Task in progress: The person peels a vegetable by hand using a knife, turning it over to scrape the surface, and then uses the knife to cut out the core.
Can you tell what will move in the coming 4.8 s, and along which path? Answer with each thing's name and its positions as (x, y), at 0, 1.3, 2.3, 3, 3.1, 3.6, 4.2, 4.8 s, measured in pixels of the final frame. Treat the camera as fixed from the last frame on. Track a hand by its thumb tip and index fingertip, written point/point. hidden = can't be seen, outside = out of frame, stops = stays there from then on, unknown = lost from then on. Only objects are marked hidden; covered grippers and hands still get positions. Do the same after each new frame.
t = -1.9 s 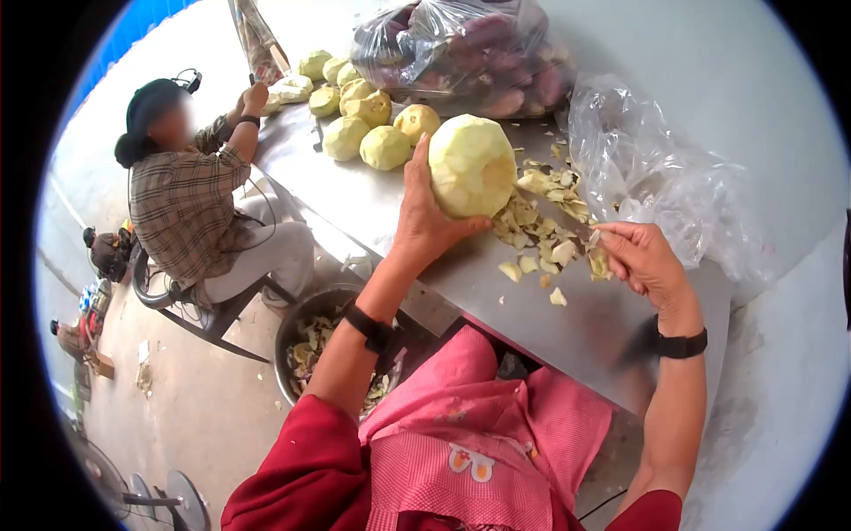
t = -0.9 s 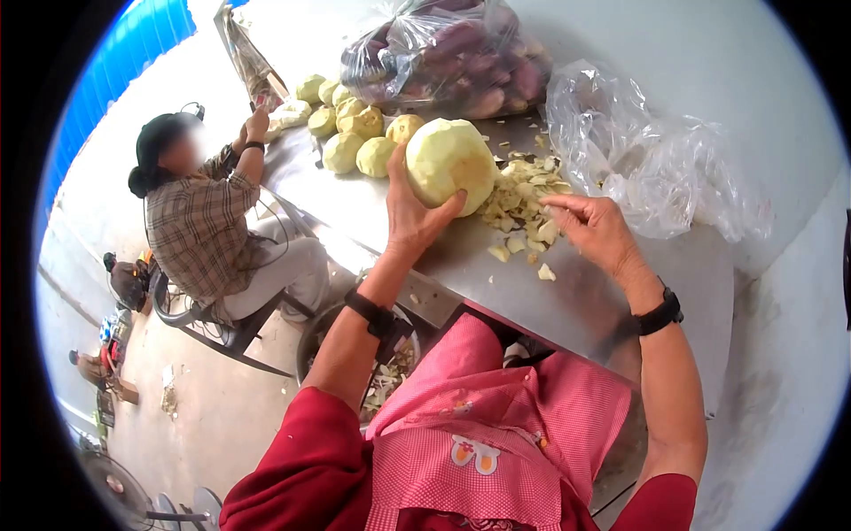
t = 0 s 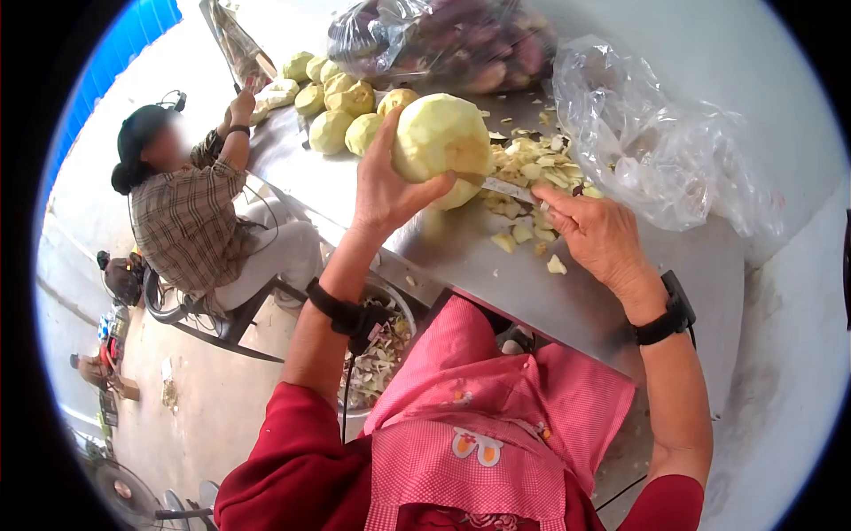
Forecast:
large peeled pale yellow pumpkin: (441, 149) (452, 145) (450, 145) (450, 150) (453, 150) (462, 153) (462, 161) (462, 163)
paring knife: (527, 196) (505, 225) (512, 224) (541, 196) (543, 194) (552, 191) (556, 189) (560, 189)
left hand: (445, 170)/(398, 104) (445, 137)/(408, 109) (455, 154)/(412, 111) (448, 141)/(421, 118) (461, 151)/(423, 116) (468, 165)/(422, 111) (473, 172)/(422, 122) (475, 181)/(433, 117)
right hand: (550, 212)/(540, 190) (520, 218)/(499, 236) (528, 219)/(512, 233) (569, 221)/(553, 194) (570, 221)/(554, 191) (580, 220)/(562, 187) (583, 218)/(563, 184) (590, 217)/(566, 185)

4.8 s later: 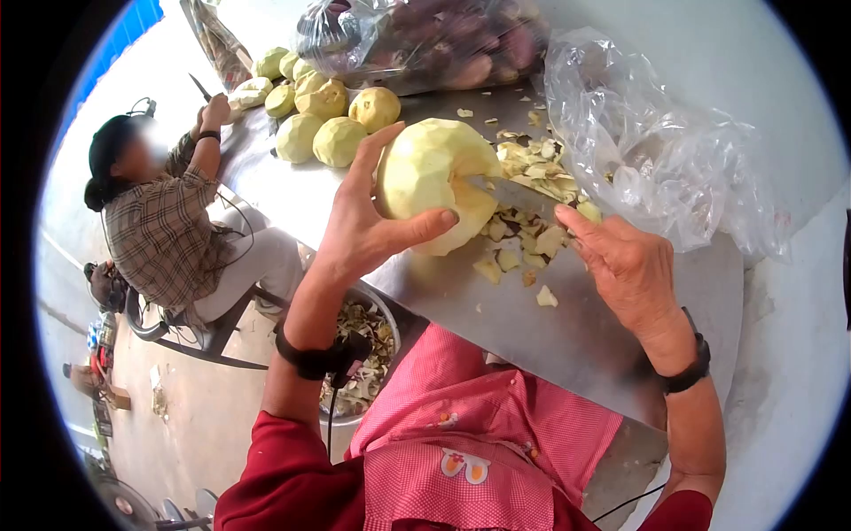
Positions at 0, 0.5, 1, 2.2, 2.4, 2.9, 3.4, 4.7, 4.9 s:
paring knife: (553, 211) (561, 204) (516, 230) (535, 221) (552, 200) (520, 227) (529, 222) (541, 202) (541, 209)
left hand: (453, 210)/(404, 127) (397, 178)/(378, 136) (394, 177)/(379, 139) (400, 181)/(379, 137) (398, 180)/(382, 141) (407, 184)/(384, 145) (392, 184)/(381, 150) (408, 193)/(386, 150) (402, 192)/(385, 151)
right hand: (586, 243)/(561, 209) (582, 236)/(572, 203) (548, 261)/(533, 226) (562, 248)/(547, 216) (575, 231)/(561, 199) (546, 259)/(531, 221) (561, 251)/(540, 215) (560, 222)/(549, 189) (565, 223)/(547, 208)

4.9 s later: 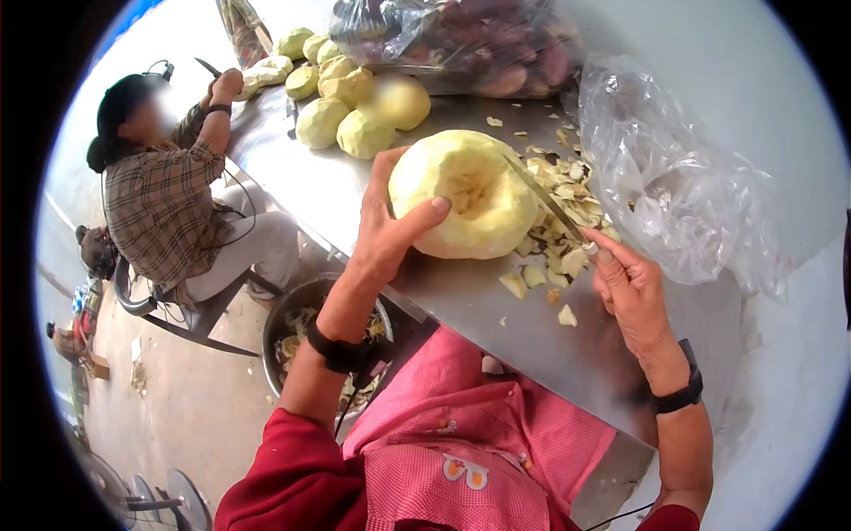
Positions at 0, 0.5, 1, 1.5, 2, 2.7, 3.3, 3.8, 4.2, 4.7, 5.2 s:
large peeled pale yellow pumpkin: (464, 194) (462, 196) (454, 192) (460, 196) (457, 194) (468, 205) (473, 211) (469, 203) (479, 213) (469, 205) (475, 213)
paring knife: (574, 231) (556, 254) (564, 262) (546, 249) (561, 251) (563, 260) (555, 272) (573, 275) (549, 271) (567, 272) (575, 278)
left hand: (447, 197)/(425, 151) (445, 208)/(418, 149) (455, 221)/(403, 141) (459, 228)/(412, 141) (445, 214)/(405, 139) (461, 237)/(414, 142) (456, 241)/(409, 146) (454, 224)/(408, 138) (474, 252)/(413, 152) (456, 227)/(404, 146) (467, 243)/(407, 150)
right hand: (597, 248)/(579, 230) (586, 278)/(575, 250) (594, 306)/(577, 265) (572, 281)/(556, 243) (589, 279)/(584, 246) (590, 285)/(577, 258) (581, 277)/(552, 268) (601, 284)/(574, 267) (580, 314)/(564, 267) (596, 307)/(583, 265) (600, 299)/(586, 269)

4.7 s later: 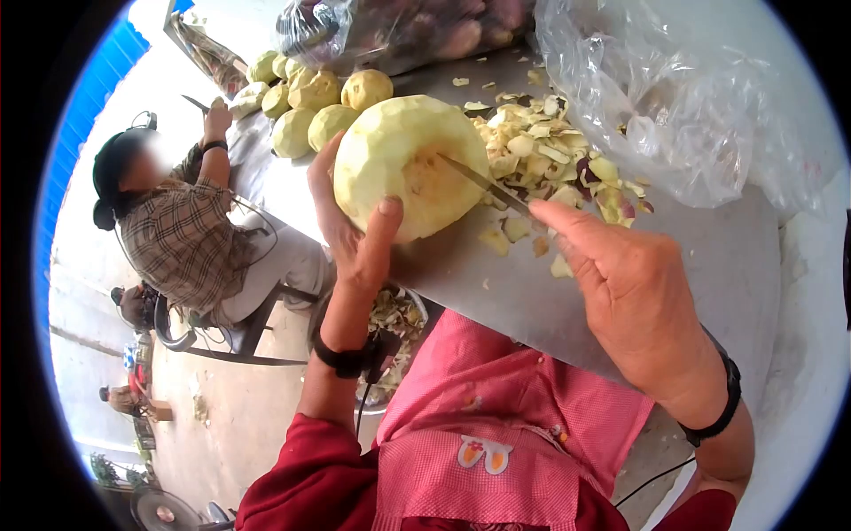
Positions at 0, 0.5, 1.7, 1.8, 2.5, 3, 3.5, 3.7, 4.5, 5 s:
large peeled pale yellow pumpkin: (411, 167) (415, 174) (413, 173) (417, 173) (415, 173) (421, 176) (422, 174) (421, 173) (377, 170) (407, 132)
paring knife: (528, 212) (537, 218) (540, 225) (536, 230) (528, 221) (519, 224) (538, 203) (526, 224) (571, 214) (443, 183)
left hand: (394, 194)/(335, 132) (407, 206)/(336, 135) (378, 202)/(336, 132) (390, 210)/(335, 132) (408, 213)/(339, 130) (420, 225)/(346, 131) (424, 225)/(346, 129) (442, 228)/(345, 126) (405, 198)/(324, 147) (444, 176)/(356, 117)
right hand: (576, 249)/(545, 200) (575, 237)/(549, 204) (569, 234)/(542, 209) (563, 237)/(532, 212) (578, 250)/(546, 223) (558, 243)/(535, 219) (575, 229)/(551, 203) (569, 246)/(541, 223) (601, 222)/(580, 211) (500, 240)/(459, 192)

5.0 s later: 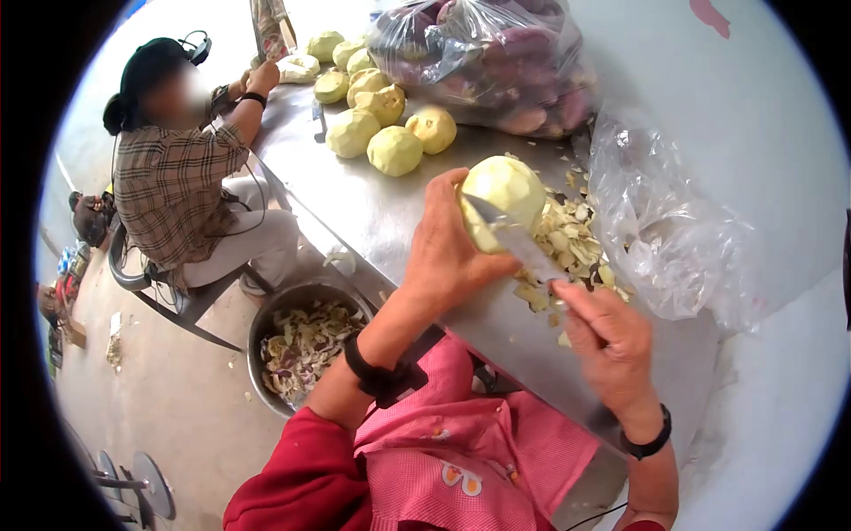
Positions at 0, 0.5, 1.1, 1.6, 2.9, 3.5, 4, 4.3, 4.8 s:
large peeled pale yellow pumpkin: (503, 203) (511, 206) (515, 211) (516, 216) (543, 238) (541, 241) (547, 245) (541, 250) (547, 257)
paring knife: (541, 264) (519, 261) (529, 259) (533, 266) (557, 282) (575, 272) (568, 284) (613, 283) (586, 285)
left hand: (518, 249)/(461, 166) (526, 260)/(481, 170) (527, 260)/(478, 177) (532, 267)/(477, 188) (542, 284)/(512, 194) (535, 283)/(508, 199) (537, 287)/(521, 204) (530, 291)/(515, 208) (535, 294)/(526, 216)
right hand: (562, 314)/(558, 277) (532, 307)/(523, 270) (547, 299)/(537, 263) (549, 311)/(546, 273) (566, 326)/(567, 286) (586, 318)/(592, 280) (577, 328)/(578, 288) (617, 313)/(623, 277) (595, 323)/(598, 289)

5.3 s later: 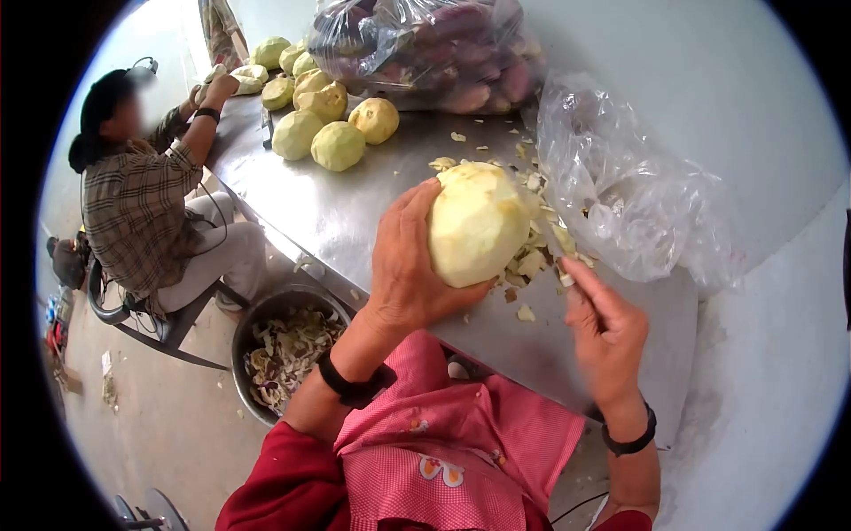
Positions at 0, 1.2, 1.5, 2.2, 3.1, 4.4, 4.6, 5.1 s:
large peeled pale yellow pumpkin: (477, 223) (475, 237) (458, 195) (460, 193) (435, 181) (432, 193) stops
paring knife: (556, 252) (559, 233) (555, 240) (551, 248) (554, 189) (459, 242) (453, 241) (498, 209)
left hand: (475, 268)/(436, 178) (466, 275)/(442, 196) (446, 251)/(427, 195) (455, 149)/(442, 168) (408, 158)/(430, 154) (399, 169)/(414, 163) stops
right hand: (567, 288)/(564, 255) (560, 253)/(564, 226) (557, 254)/(558, 230) (554, 259)/(549, 241) (564, 220)/(563, 186) (495, 285)/(470, 246) (490, 283)/(462, 244) (519, 252)/(513, 209)

